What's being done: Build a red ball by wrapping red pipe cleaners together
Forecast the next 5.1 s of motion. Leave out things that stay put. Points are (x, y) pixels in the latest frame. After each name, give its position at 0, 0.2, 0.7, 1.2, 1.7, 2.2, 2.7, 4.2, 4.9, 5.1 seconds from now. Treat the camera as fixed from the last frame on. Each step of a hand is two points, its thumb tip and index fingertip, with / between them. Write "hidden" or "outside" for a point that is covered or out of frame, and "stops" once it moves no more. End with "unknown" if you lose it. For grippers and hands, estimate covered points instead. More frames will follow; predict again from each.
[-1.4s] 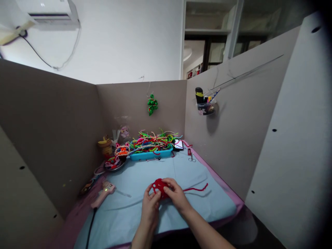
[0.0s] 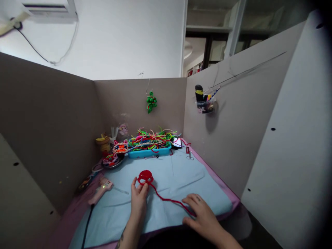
red pipe cleaner ball: (146, 178) (146, 177) (151, 183) (155, 185) (158, 187) (158, 187) (158, 185) (142, 176) stops
left hand: (148, 182)/(137, 177) (147, 183)/(136, 177) (152, 185)/(149, 183) (154, 185)/(154, 183) (155, 186)/(157, 183) (154, 187)/(154, 184) (153, 187)/(153, 184) (137, 177)/(139, 174) stops
right hand: (186, 214)/(182, 203) (187, 207)/(182, 207) (201, 188)/(198, 186) (192, 191)/(194, 194) (170, 184)/(173, 187) (166, 187)/(169, 188) (164, 188)/(167, 190) (156, 207)/(152, 187) unknown

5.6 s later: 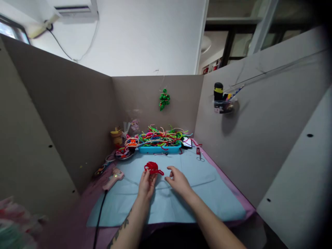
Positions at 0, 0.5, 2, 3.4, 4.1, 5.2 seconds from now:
red pipe cleaner ball: (152, 168) (158, 170) (159, 172) (157, 169) (154, 171) (158, 168)
left hand: (150, 170)/(149, 168) (157, 172)/(155, 170) (158, 172)/(156, 170) (154, 170)/(153, 168) (153, 170)/(152, 169) (161, 174)/(159, 174)
right hand: (166, 176)/(165, 169) (166, 174)/(167, 177) (165, 175)/(168, 177) (167, 174)/(168, 176) (167, 179)/(170, 172) (164, 186)/(160, 189)

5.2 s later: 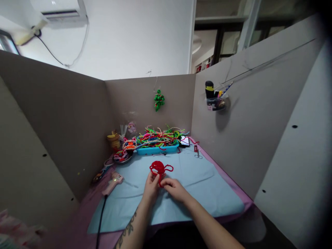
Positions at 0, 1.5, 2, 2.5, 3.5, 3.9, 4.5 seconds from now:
right hand: (164, 186)/(160, 189) (166, 175)/(168, 179) (166, 177)/(166, 175) stops

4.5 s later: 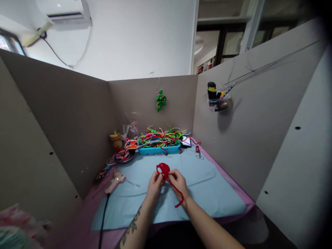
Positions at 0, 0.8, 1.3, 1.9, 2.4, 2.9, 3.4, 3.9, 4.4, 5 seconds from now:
red pipe cleaner ball: (163, 170) (162, 172) (161, 171) (162, 170) (160, 170) stops
left hand: (164, 174)/(163, 177) (162, 173)/(163, 173) (163, 175)/(163, 172) (164, 176)/(165, 173) (163, 175)/(163, 173) (158, 173)/(159, 170) stops

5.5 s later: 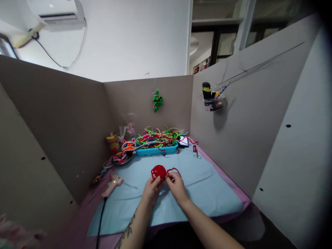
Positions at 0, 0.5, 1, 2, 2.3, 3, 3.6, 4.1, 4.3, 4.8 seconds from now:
red pipe cleaner ball: (159, 173) (158, 171) (155, 160) (155, 163) (157, 167) (160, 173) stops
left hand: (160, 176)/(161, 175) (160, 175)/(162, 173) (159, 164)/(160, 163) (156, 165)/(157, 164) (160, 169)/(161, 169) (162, 175)/(163, 173) (165, 175)/(166, 174) (164, 175)/(165, 173) stops
right hand: (167, 176)/(166, 178) (164, 176)/(164, 176) (162, 163)/(162, 161) (163, 167)/(164, 170) (163, 171)/(164, 176) (168, 175)/(167, 177) (167, 175)/(166, 173) (166, 177)/(165, 168) (165, 178)/(166, 171) (168, 170)/(170, 173)

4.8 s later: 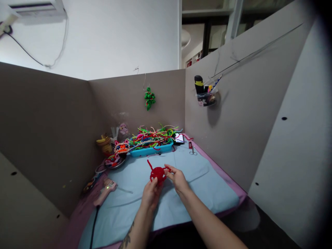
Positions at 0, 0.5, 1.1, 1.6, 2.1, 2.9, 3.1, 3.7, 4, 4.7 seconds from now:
red pipe cleaner ball: (158, 175) (158, 175) (157, 174) (162, 176) (164, 182) (164, 181) (164, 181) (165, 181) (166, 179) (170, 177)
left hand: (158, 177)/(159, 173) (157, 177)/(159, 173) (161, 180)/(159, 173) (161, 181)/(160, 172) (160, 182)/(157, 171) (161, 182)/(154, 171) (162, 182)/(155, 172) (159, 180)/(154, 170) (155, 176)/(151, 173) (147, 153)/(145, 153)
right hand: (164, 172)/(165, 174) (161, 177)/(161, 173) (162, 176)/(162, 170) (179, 167)/(170, 168) (165, 179)/(163, 171) (163, 178)/(163, 174) (163, 179)/(163, 174) (163, 177)/(163, 174) (166, 173)/(165, 172) (171, 171)/(170, 171)

